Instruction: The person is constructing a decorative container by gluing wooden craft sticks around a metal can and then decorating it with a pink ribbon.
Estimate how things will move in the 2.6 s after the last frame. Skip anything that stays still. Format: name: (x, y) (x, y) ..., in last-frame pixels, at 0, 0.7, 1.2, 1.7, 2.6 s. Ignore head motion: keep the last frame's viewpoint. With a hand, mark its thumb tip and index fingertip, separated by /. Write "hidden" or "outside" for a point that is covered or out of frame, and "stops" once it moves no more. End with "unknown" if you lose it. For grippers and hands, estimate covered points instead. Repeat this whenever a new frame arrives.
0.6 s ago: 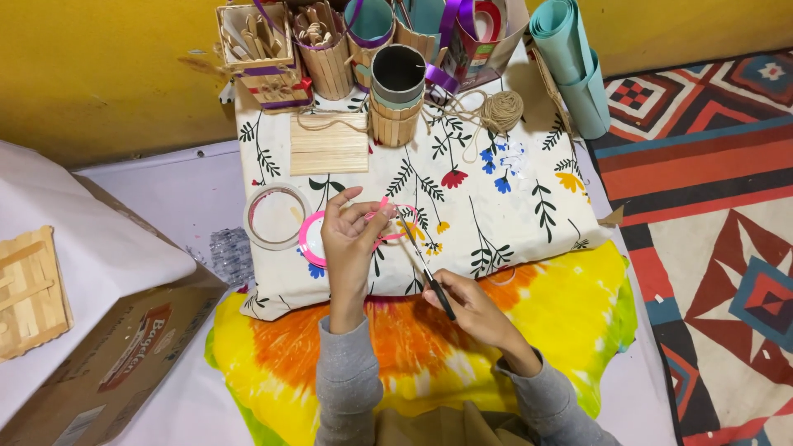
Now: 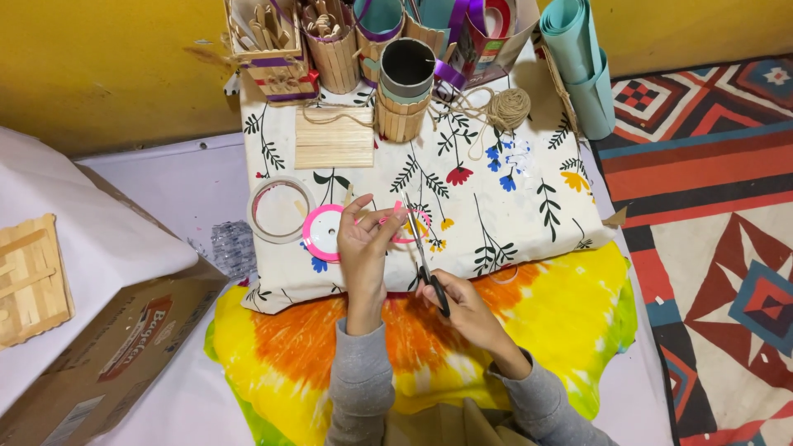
black-handled scissors: (425, 261) (426, 258) (424, 257) (425, 257) (486, 242)
pink ribbon: (404, 214) (409, 217) (409, 218) (409, 218) (419, 222)
left hand: (403, 213)/(369, 196) (408, 215)/(375, 198) (411, 215)/(377, 199) (414, 216)/(379, 197) (414, 219)/(397, 208)
right hand: (422, 284)/(419, 296) (424, 280)/(424, 297) (423, 280)/(423, 296) (421, 281)/(421, 295) (425, 254)/(443, 241)

